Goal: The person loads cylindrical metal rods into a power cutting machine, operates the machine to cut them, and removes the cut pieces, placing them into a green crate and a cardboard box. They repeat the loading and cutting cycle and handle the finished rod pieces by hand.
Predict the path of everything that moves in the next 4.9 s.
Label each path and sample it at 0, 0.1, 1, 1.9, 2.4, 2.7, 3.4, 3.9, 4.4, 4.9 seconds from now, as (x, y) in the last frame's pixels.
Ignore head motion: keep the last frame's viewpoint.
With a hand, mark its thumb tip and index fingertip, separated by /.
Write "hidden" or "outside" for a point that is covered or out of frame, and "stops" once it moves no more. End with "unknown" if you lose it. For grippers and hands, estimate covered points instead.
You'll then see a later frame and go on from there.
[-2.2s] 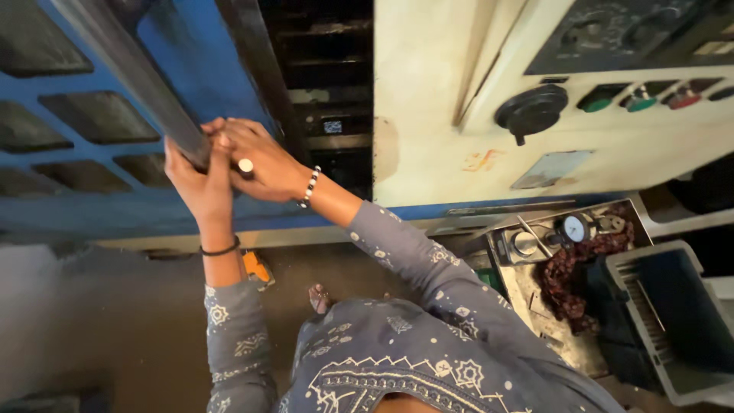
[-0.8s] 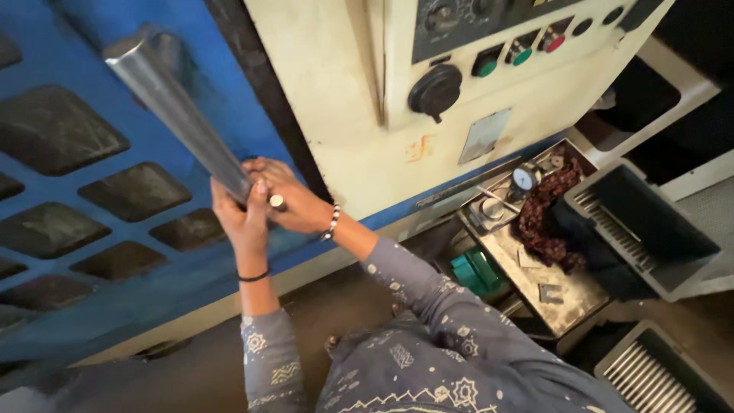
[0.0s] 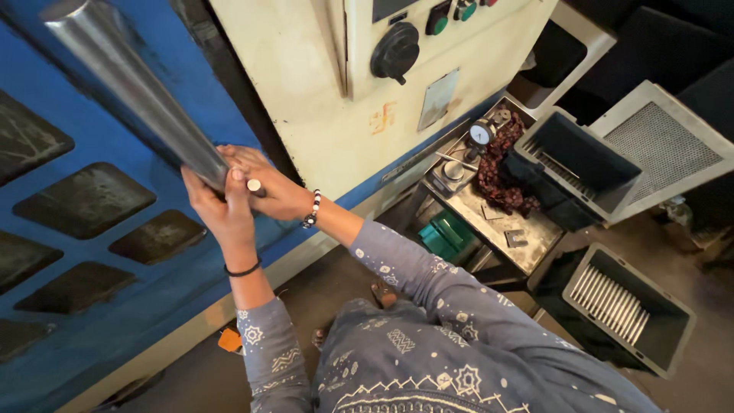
blue sliding machine door with grid windows: (120, 195) (119, 194) (99, 197) (98, 205) (97, 201) (119, 195) (109, 200) stops
steel rod blank: (256, 187) (259, 186) (258, 190) (252, 192) (251, 195) (246, 200) (248, 199) stops
left hand: (236, 167)/(217, 156) (239, 169)/(218, 156) (241, 170)/(220, 158) (235, 172)/(214, 158) (232, 175)/(213, 162) (229, 177)/(204, 164) (231, 175)/(208, 159) stops
right hand: (239, 197)/(218, 164) (239, 196)/(217, 166) (237, 195)/(212, 160) (234, 200)/(209, 159) (232, 201)/(208, 163) stops

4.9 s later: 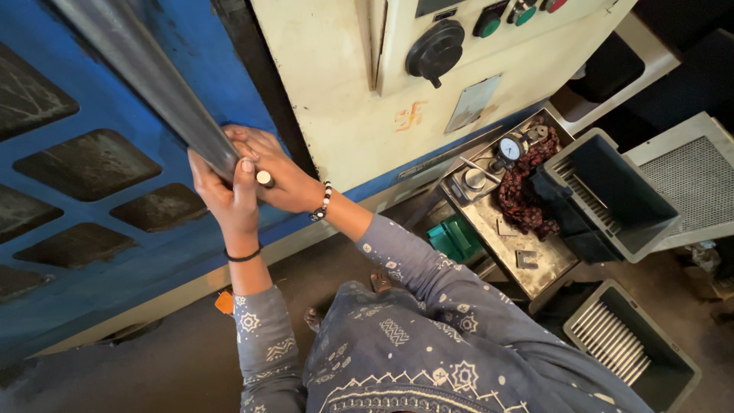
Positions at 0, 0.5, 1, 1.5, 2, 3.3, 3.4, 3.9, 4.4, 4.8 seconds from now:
blue sliding machine door with grid windows: (119, 164) (118, 165) (119, 166) (123, 166) (118, 166) (112, 165) (102, 168) (49, 194) outside outside
steel rod blank: (265, 179) (265, 180) (263, 181) (262, 183) (254, 183) (248, 191) (251, 186) (230, 188) (155, 217) (107, 243)
left hand: (249, 157)/(230, 136) (248, 157)/(229, 139) (245, 159)/(223, 138) (246, 160)/(222, 136) (239, 157)/(212, 136) (207, 147)/(194, 155) (208, 141)/(196, 151) (181, 147)/(170, 157) (90, 187)/(76, 191) (24, 219)/(2, 219)
right hand: (243, 181)/(221, 136) (241, 182)/(220, 139) (239, 183)/(221, 140) (239, 183)/(220, 139) (232, 185)/(212, 141) (226, 201)/(193, 159) (226, 198)/(194, 162) (206, 201)/(167, 172) (128, 228)/(81, 203) (73, 252)/(21, 233)

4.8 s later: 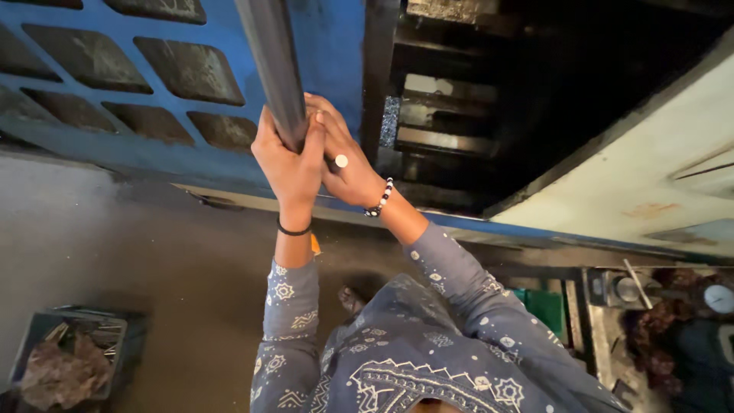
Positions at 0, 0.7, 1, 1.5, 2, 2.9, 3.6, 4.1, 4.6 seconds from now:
blue sliding machine door with grid windows: (201, 86) (210, 33) (215, 25) (205, 29) (181, 56) (157, 98) (154, 100) (143, 109) (145, 109)
steel rod blank: (338, 163) (423, 196) (426, 179) (409, 168) (393, 157) (350, 67) (335, 63) (341, 40) (338, 46)
shiny machined steel rod: hidden hidden hidden hidden hidden (351, 33) (343, 35) (346, 82) (355, 98)
left hand: (317, 116)/(302, 106) (310, 150)/(289, 142) (303, 165)/(290, 165) (303, 166)/(289, 178) (242, 154)/(236, 165) (173, 144)/(166, 157) (170, 153)/(162, 165) (163, 171)/(158, 181) (162, 181)/(154, 187)
right hand: (312, 154)/(295, 119) (420, 175)/(411, 175) (437, 159)/(420, 162) (412, 149)/(403, 162) (389, 121)/(387, 133) (376, 12)/(367, 15) outside/(336, 21) (330, 64)/(361, 38) (331, 89)/(357, 48)

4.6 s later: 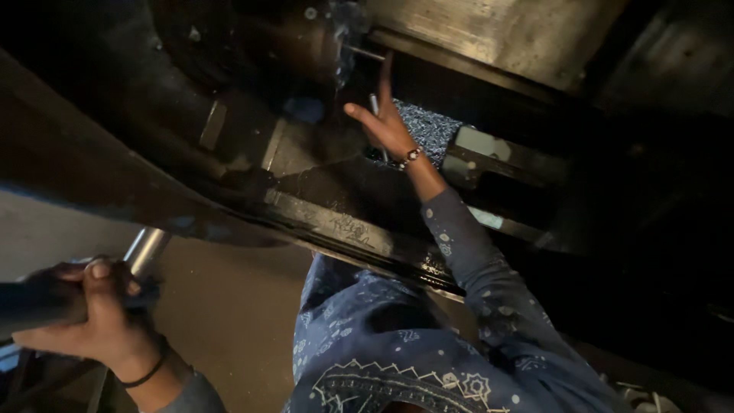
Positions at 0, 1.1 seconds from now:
left hand: (97, 258)/(84, 270) (92, 241)/(85, 258)

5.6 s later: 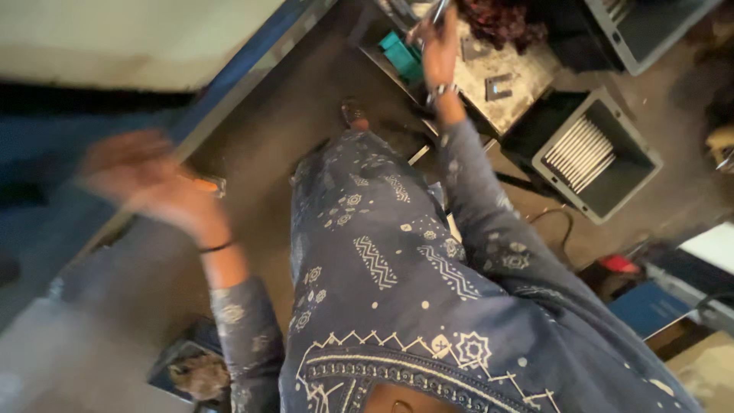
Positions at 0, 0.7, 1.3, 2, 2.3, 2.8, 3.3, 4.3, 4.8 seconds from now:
shiny machined steel rod: hidden (516, 98) (468, 95) (535, 124) (546, 118) (542, 108) (538, 120) (539, 142) (621, 176)
flat metal snap gauge: (475, 48) (468, 71) (464, 85) (454, 55) stops
U-shaped metal snap gauge: (499, 87) (499, 87) (499, 87) (498, 93) (485, 102) (527, 103) (525, 120) (534, 138) (521, 84)
left hand: (163, 155)/(156, 146) (480, 66)/(497, 52) (482, 75)/(496, 65) (497, 112)/(536, 90) (500, 103)/(513, 94) (537, 101)/(551, 91) (543, 120)/(559, 108) (547, 132)/(566, 129) (549, 94)/(580, 68)

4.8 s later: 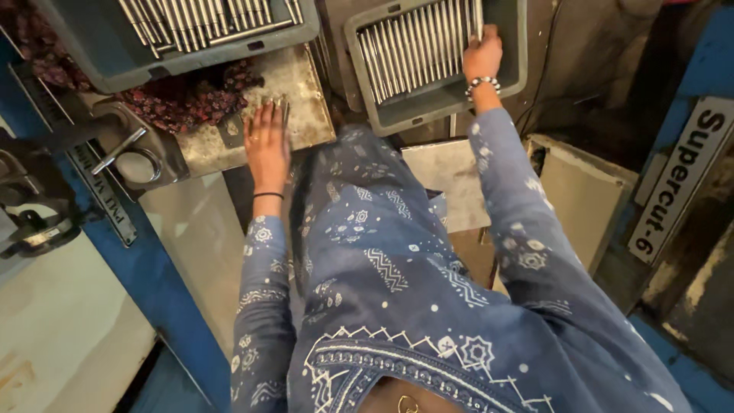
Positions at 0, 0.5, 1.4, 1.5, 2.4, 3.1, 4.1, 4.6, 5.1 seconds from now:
rusty blue sliding machine door: hidden hidden hidden hidden (618, 377) (618, 377) outside outside (704, 395)
left hand: (294, 108)/(283, 66) (268, 204)/(253, 190) (321, 364)/(315, 364) (332, 371)/(326, 373) outside outside outside outside outside
right hand: (471, 0)/outside (428, 30)/outside (296, 374)/(291, 377) (305, 389)/(303, 391) outside outside outside outside outside

